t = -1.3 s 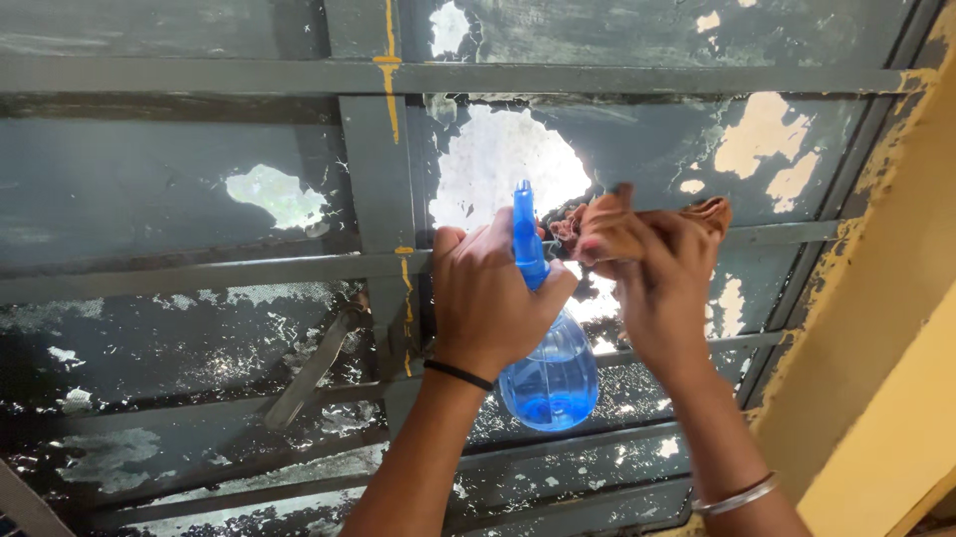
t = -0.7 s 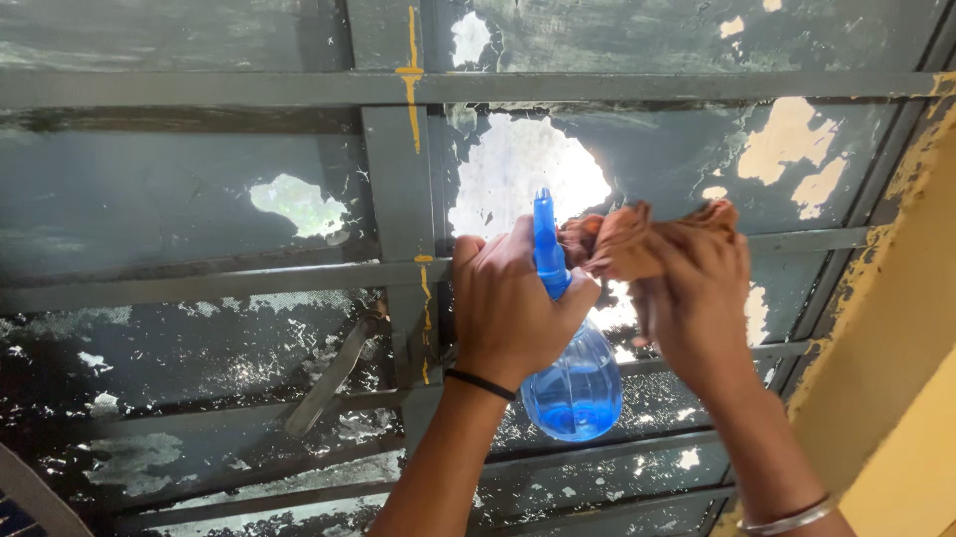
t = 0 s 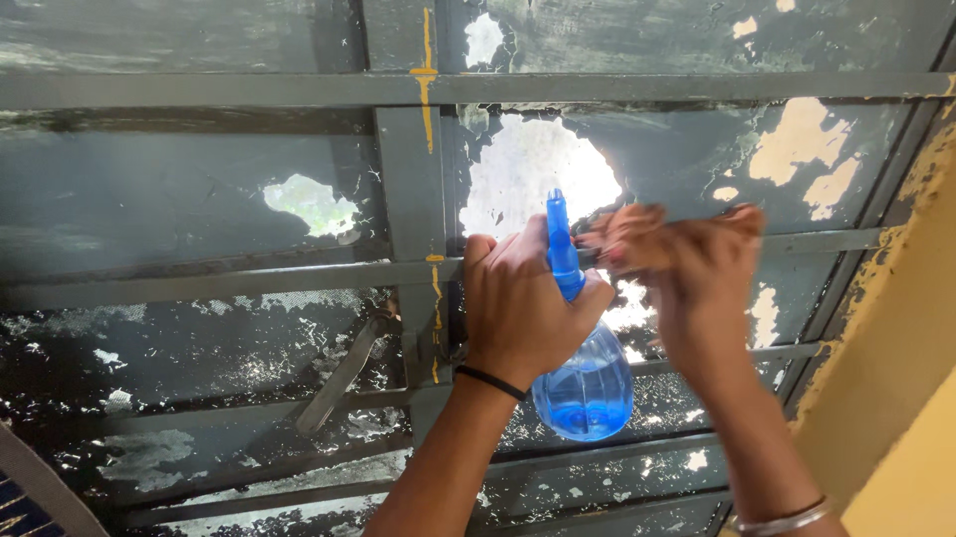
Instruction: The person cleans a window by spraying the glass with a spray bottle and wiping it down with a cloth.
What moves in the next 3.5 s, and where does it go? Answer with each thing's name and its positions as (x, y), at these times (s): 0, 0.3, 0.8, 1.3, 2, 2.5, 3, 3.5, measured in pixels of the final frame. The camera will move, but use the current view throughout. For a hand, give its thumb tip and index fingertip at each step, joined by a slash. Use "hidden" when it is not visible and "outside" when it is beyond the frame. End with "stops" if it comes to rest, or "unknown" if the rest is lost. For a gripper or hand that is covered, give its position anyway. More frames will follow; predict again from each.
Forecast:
brown cloth: (660, 240) (706, 241) (717, 240) (673, 235) (728, 235) (779, 236) (751, 236) (740, 242)
right hand: (655, 258)/(659, 233) (698, 264)/(696, 237) (694, 268)/(699, 235) (673, 255)/(677, 230) (733, 264)/(737, 240) (736, 277)/(743, 248) (718, 278)/(721, 245) (709, 276)/(710, 251)

